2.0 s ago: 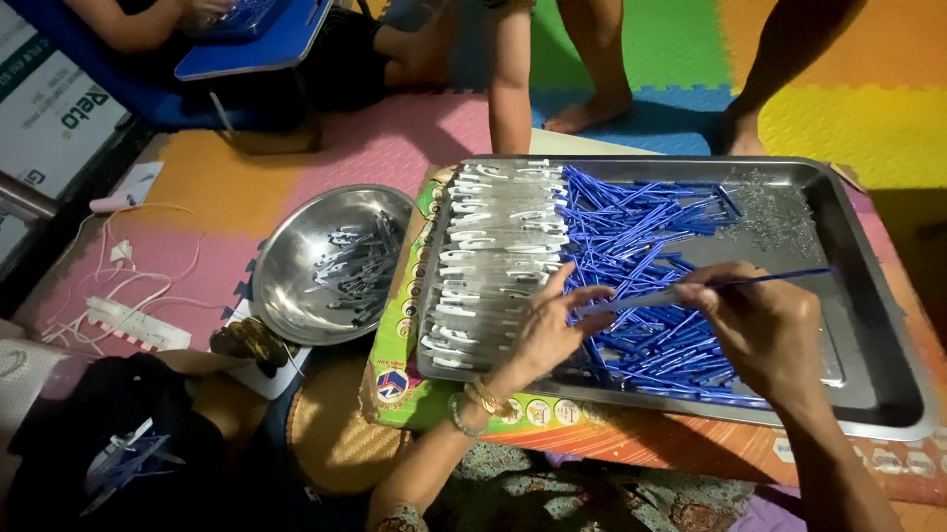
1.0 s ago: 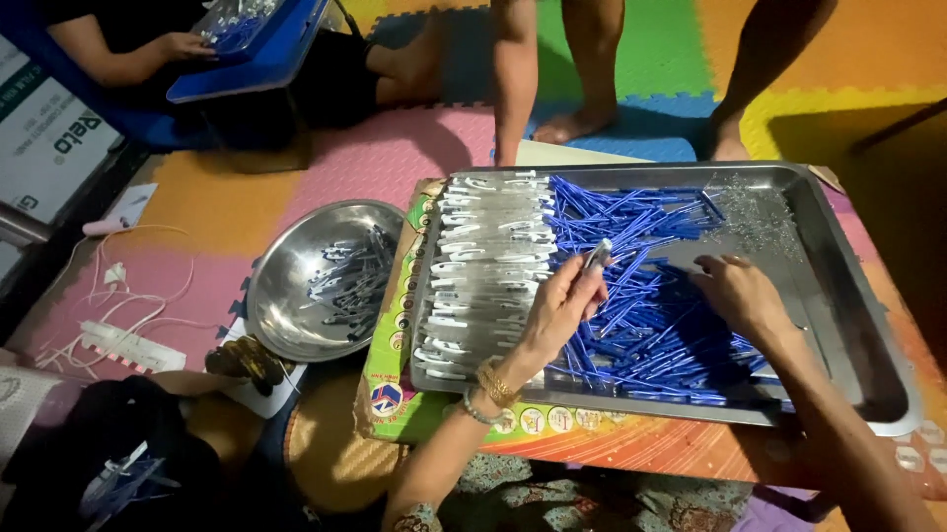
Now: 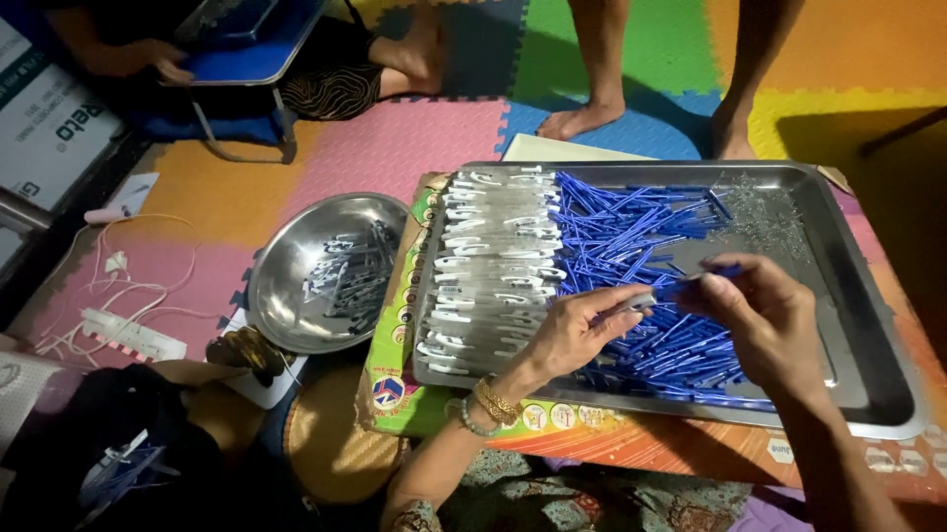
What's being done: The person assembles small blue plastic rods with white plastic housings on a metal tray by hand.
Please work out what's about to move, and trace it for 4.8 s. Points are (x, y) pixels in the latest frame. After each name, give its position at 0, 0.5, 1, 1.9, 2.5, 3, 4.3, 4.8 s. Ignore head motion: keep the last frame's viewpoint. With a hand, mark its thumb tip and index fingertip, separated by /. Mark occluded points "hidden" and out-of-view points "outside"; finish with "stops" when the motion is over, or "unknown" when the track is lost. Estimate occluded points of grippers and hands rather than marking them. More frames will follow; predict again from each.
clear pen housing with white clip: (621, 309) (624, 321) (626, 321) (625, 324) (625, 321) (625, 329) (596, 333) (603, 331)
short blue plastic rod: (701, 276) (671, 304) (677, 311) (664, 317) hidden hidden hidden hidden
left hand: (637, 323)/(649, 286) (635, 333)/(652, 302) (633, 336)/(641, 309) (633, 337)/(646, 313) (631, 334)/(646, 310) (632, 342)/(645, 319) (610, 343)/(621, 325) (610, 344)/(621, 322)
right hand: (708, 286)/(705, 266) (687, 311)/(683, 292) (667, 316)/(671, 305) (672, 309)/(661, 311) (659, 307)/(664, 301) (656, 318)/(654, 315) (642, 315)/(635, 307) (625, 324)/(627, 327)

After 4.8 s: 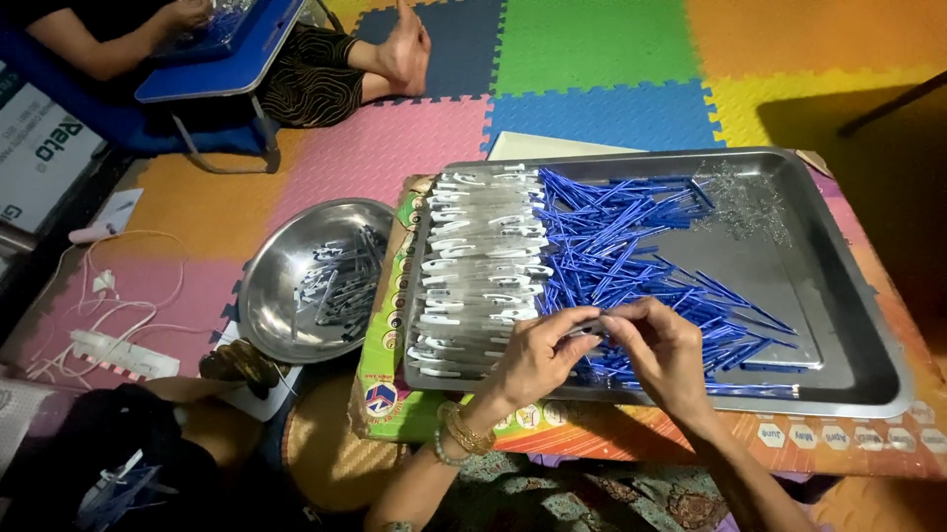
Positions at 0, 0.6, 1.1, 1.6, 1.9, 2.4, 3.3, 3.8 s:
clear pen housing with white clip: (583, 328) (570, 327) (583, 325) (564, 320) (554, 311) (570, 306) (571, 318) (568, 317)
left hand: (591, 341)/(600, 318) (585, 335)/(589, 311) (596, 336)/(596, 314) (399, 261)/(415, 242) (429, 291)/(421, 267) (571, 319)/(583, 297) (584, 331)/(599, 303) (586, 329)/(587, 304)
right hand: (604, 320)/(606, 323) (594, 316)/(602, 318) (608, 312)/(606, 315) (626, 284)/(618, 285) (616, 277)/(610, 277) (622, 284)/(618, 287) (638, 298)/(633, 296) (611, 310)/(599, 305)

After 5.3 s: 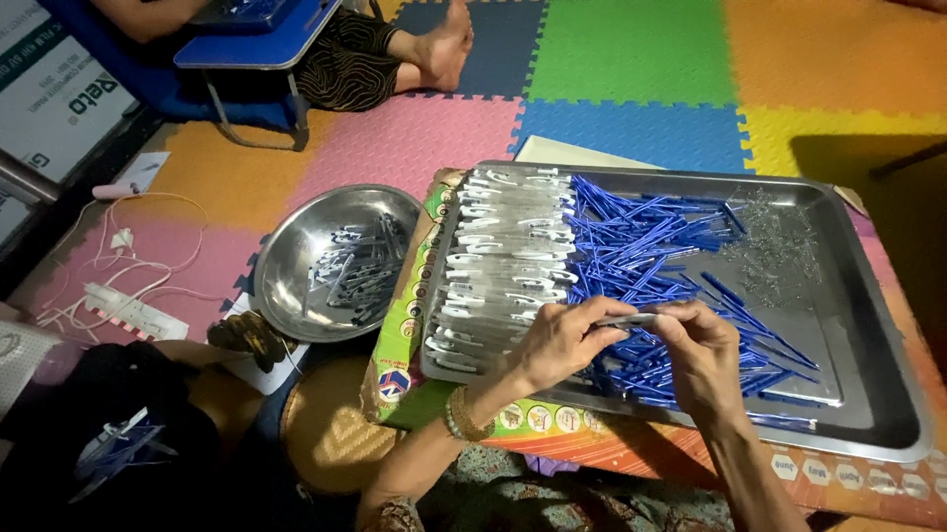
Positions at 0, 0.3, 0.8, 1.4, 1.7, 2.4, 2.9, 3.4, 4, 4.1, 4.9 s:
clear pen housing with white clip: (621, 321) (616, 322) (613, 330) (606, 332) (604, 330) (614, 332) (621, 331) (618, 325) (628, 321) stops
right hand: (658, 319)/(656, 314) (684, 301)/(676, 308) (710, 287)/(705, 301) (698, 299)/(696, 307) (679, 318)/(674, 305) (678, 311)/(684, 315) (663, 316)/(680, 320) (657, 320)/(656, 318) (677, 306)/(671, 315) (674, 306)/(668, 316) (676, 311)/(680, 305)

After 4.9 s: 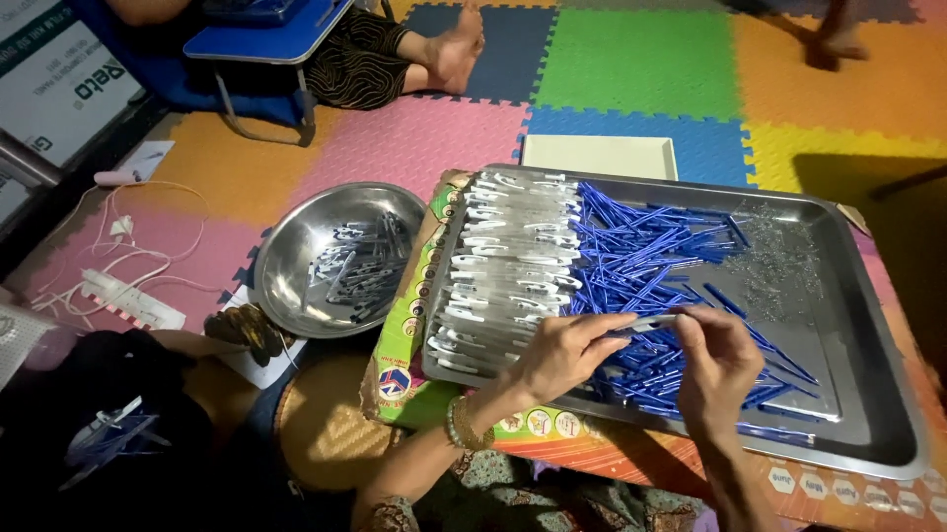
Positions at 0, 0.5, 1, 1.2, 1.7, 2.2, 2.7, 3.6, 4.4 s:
clear pen housing with white clip: (636, 327) (635, 328) (635, 327) (627, 340) (613, 349) (603, 348) (595, 347) (605, 350) (602, 354)
short blue plastic rod: hidden hidden hidden hidden (655, 339) (676, 333) (665, 340) (672, 347) (650, 351)
left hand: (625, 348)/(633, 319) (618, 351)/(630, 322) (617, 345)/(632, 324) (626, 357)/(636, 330) (620, 366)/(635, 336) (616, 361)/(635, 336) (617, 366)/(629, 339) (622, 369)/(640, 341) (615, 372)/(629, 346)
right hand: (681, 321)/(685, 315) (676, 323)/(673, 320) (675, 323)/(667, 324) (683, 335)/(675, 332) (674, 344)/(665, 337) (718, 319)/(710, 329) (677, 339)/(698, 336) (691, 350)/(697, 343) (670, 359)/(674, 343)

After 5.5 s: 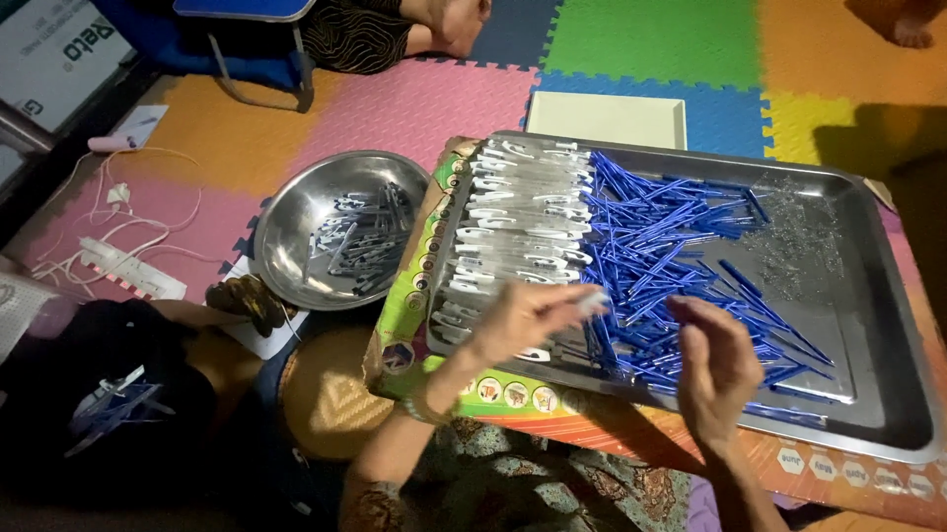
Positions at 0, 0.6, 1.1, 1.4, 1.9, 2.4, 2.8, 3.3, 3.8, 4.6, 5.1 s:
clear pen housing with white clip: (580, 307) (341, 238) hidden hidden hidden hidden hidden hidden hidden hidden hidden
thin blue refill rod: hidden hidden hidden (676, 260) (677, 280) (659, 271) (636, 263) (638, 260) (636, 264) (647, 288) (645, 316)
left hand: (579, 309)/(600, 297) (349, 242)/(327, 219) (558, 234)/(570, 214) (659, 272)/(675, 258) (681, 289)/(688, 286) (661, 279)/(669, 267) (642, 268)/(645, 255) (642, 260)/(644, 253) (637, 263)/(639, 257) (652, 298)/(659, 293) (537, 326)/(545, 309)
right hand: (689, 325)/(684, 307) (603, 336)/(607, 324) (614, 344)/(617, 340) (732, 323)/(729, 321) (750, 284)/(743, 275) (739, 291)/(740, 287) (770, 305)/(772, 309) (666, 325)/(671, 318) (665, 324)/(667, 318) (643, 323)/(644, 315) (638, 318)/(644, 317)

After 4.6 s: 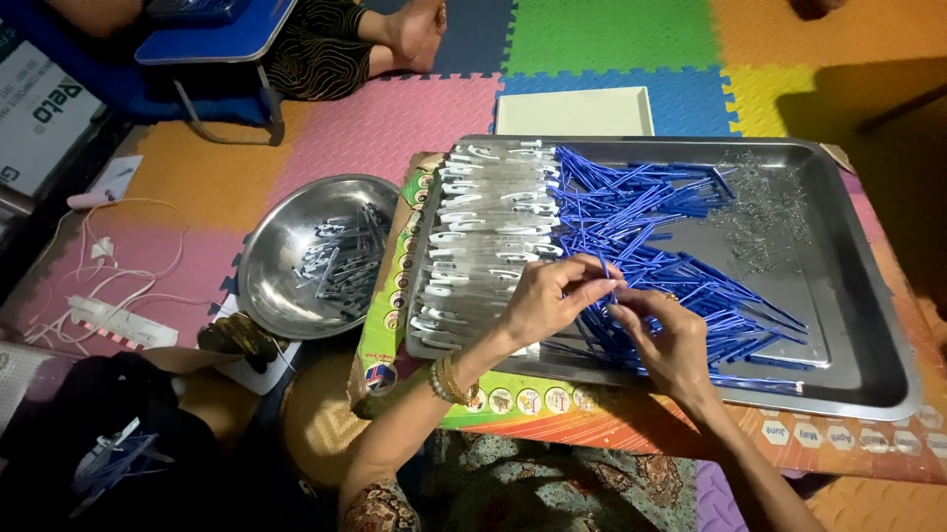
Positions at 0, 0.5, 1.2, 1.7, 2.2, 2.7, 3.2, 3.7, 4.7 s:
thin blue refill rod: (608, 276) (612, 303) (687, 281) (679, 270) hidden hidden hidden hidden hidden
clear pen housing with white clip: hidden (491, 309) (571, 305) (594, 301) (606, 309) (595, 304) (604, 303) (607, 302) (612, 318)
short blue plastic rod: hidden hidden hidden hidden hidden hidden (653, 315) (715, 301) (662, 312)
left hand: (610, 286)/(616, 280) (511, 327)/(518, 308) (580, 316)/(585, 298) (610, 313)/(612, 292) (615, 323)/(621, 305) (606, 307)/(616, 290) (636, 327)/(639, 306) (616, 317)/(636, 289) (617, 333)/(628, 307)
right hand: (611, 311)/(611, 303) (605, 307)/(611, 304) (613, 302)/(622, 301) (632, 308)/(626, 267) (631, 320)/(625, 278) (675, 328)/(668, 315) (658, 332)/(652, 316) (709, 302)/(699, 293) (662, 317)/(661, 297)

